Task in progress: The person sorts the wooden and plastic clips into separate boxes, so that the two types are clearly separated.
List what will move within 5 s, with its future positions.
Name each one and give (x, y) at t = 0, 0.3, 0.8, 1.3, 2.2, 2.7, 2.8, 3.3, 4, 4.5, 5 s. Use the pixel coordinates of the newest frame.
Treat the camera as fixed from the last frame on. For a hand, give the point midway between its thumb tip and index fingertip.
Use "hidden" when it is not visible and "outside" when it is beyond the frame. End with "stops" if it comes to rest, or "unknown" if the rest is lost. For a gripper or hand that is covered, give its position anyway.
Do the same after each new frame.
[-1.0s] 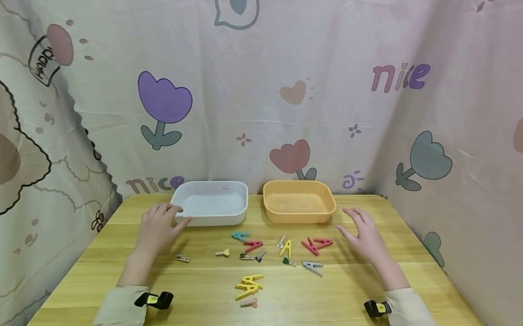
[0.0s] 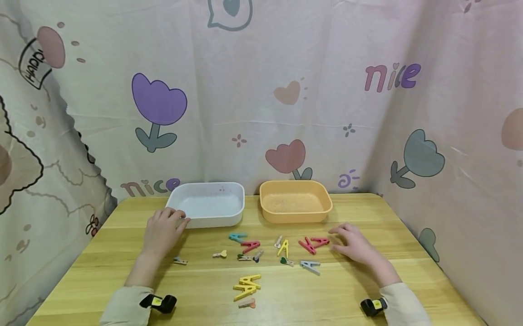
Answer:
red plastic clip: (320, 242) (320, 242) (320, 243) (321, 240) (308, 227) (292, 219) (289, 217) (273, 204) (245, 194) (233, 189) (230, 186)
right hand: (327, 242) (325, 247) (325, 248) (326, 245) (312, 231) (296, 222) (293, 220) (276, 206) (247, 196) (234, 192) (231, 188)

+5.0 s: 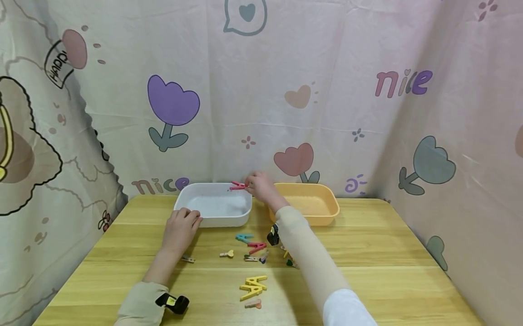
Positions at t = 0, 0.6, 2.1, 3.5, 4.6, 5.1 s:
red plastic clip: (239, 187) (237, 185) (236, 204) stops
right hand: (239, 189) (237, 188) (248, 193) (290, 222) (316, 257) (317, 256)

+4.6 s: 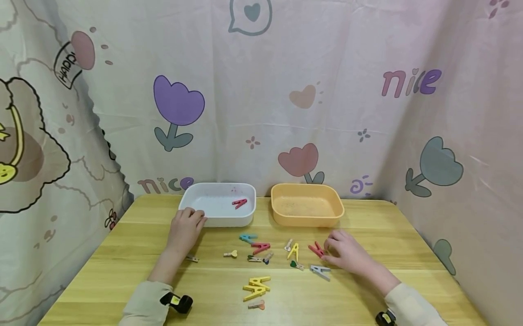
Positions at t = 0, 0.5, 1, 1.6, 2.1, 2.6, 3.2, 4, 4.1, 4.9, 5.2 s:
red plastic clip: (317, 250) (318, 251) (318, 246) (305, 234) (291, 226) (281, 210) (259, 191) (235, 186) (231, 186) (228, 185) (227, 202)
right hand: (320, 258) (321, 257) (321, 249) (307, 236) (294, 229) (282, 212) (262, 193) (235, 188) (232, 188) (227, 187) (225, 184)

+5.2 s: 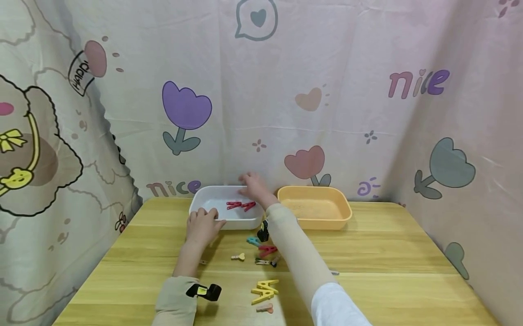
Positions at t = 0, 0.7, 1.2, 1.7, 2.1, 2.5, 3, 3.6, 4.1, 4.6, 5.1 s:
gray plastic clip: (335, 273) (335, 273) (335, 273) (335, 273) (335, 273) (335, 273) (335, 273) (335, 273) (326, 275) (325, 274) (323, 263)
right hand: (232, 186) (245, 181) (258, 195) (282, 205) (306, 218) (323, 237) (329, 257) (334, 277) (334, 279) (335, 275) (332, 263)

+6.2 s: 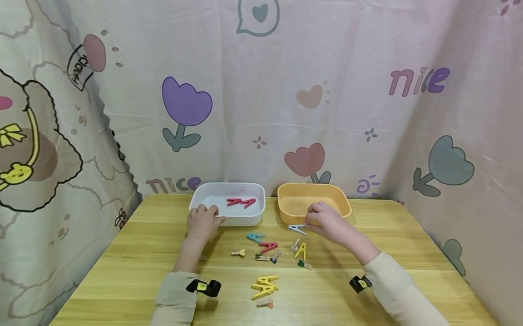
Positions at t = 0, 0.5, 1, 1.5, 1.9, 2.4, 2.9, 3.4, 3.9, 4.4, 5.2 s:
gray plastic clip: (297, 228) (289, 218) (275, 208) (258, 201) (248, 197) (237, 191) (230, 188) (225, 189) (220, 191) (219, 205) (219, 205)
right hand: (302, 229) (293, 218) (279, 208) (262, 201) (251, 195) (239, 190) (231, 188) (226, 191) (220, 193) (219, 190) (230, 186)

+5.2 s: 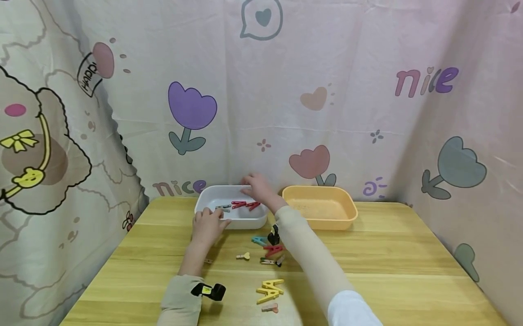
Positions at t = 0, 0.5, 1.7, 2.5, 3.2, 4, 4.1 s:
right hand: (235, 189) (248, 192) (282, 227) (304, 246) (306, 253) stops

